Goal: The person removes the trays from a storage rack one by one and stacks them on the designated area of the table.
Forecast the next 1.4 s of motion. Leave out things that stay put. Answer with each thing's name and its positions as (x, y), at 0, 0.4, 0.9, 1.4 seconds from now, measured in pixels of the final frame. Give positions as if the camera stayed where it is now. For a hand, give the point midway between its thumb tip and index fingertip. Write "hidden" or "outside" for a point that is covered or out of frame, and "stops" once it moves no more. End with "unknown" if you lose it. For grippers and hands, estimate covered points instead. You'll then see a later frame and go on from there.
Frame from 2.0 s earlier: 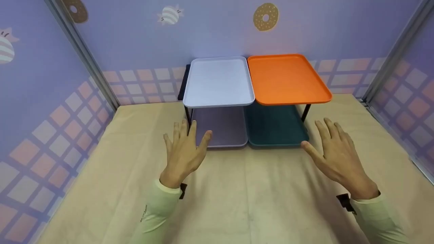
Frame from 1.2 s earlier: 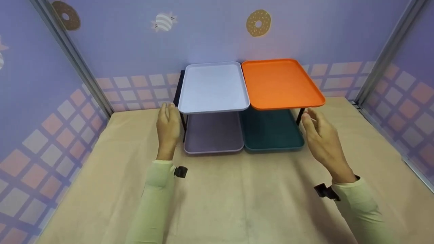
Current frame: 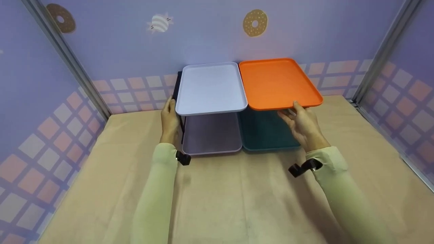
right hand: (292, 95) (294, 95) (299, 95) (305, 99)

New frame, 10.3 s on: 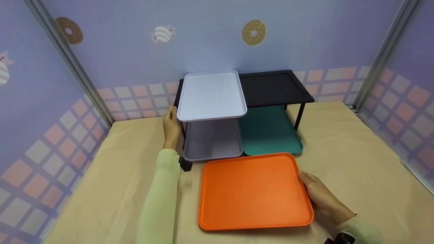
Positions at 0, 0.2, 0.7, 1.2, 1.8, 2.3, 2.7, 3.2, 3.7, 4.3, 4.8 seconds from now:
right hand: (292, 168) (292, 169) (292, 173) (293, 179) (291, 177) (274, 153) (260, 132) (248, 117) (233, 113) (221, 112) (228, 112)

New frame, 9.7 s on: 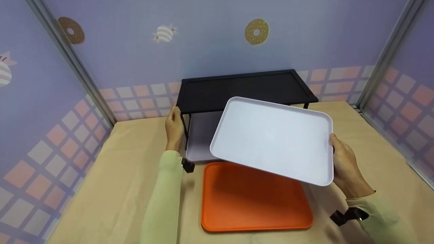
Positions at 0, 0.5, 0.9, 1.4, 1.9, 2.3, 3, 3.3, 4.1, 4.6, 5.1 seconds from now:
pale blue-white tray: (275, 138) (272, 147) (269, 153) (268, 157) (264, 162) (263, 170) (260, 178) (260, 180) (259, 186) (258, 190) (256, 191)
right hand: (325, 132) (319, 138) (315, 142) (312, 144) (307, 147) (306, 154) (303, 160) (302, 162) (298, 165) (297, 167) (297, 175)

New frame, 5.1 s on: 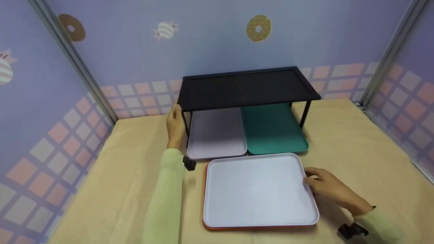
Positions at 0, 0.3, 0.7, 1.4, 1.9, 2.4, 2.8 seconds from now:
teal tray: (273, 127) (273, 127) (273, 127) (273, 127) (273, 127) (283, 119) (282, 117)
right hand: (299, 173) (299, 176) (296, 176) (299, 154) (298, 147) (295, 139) (294, 128)

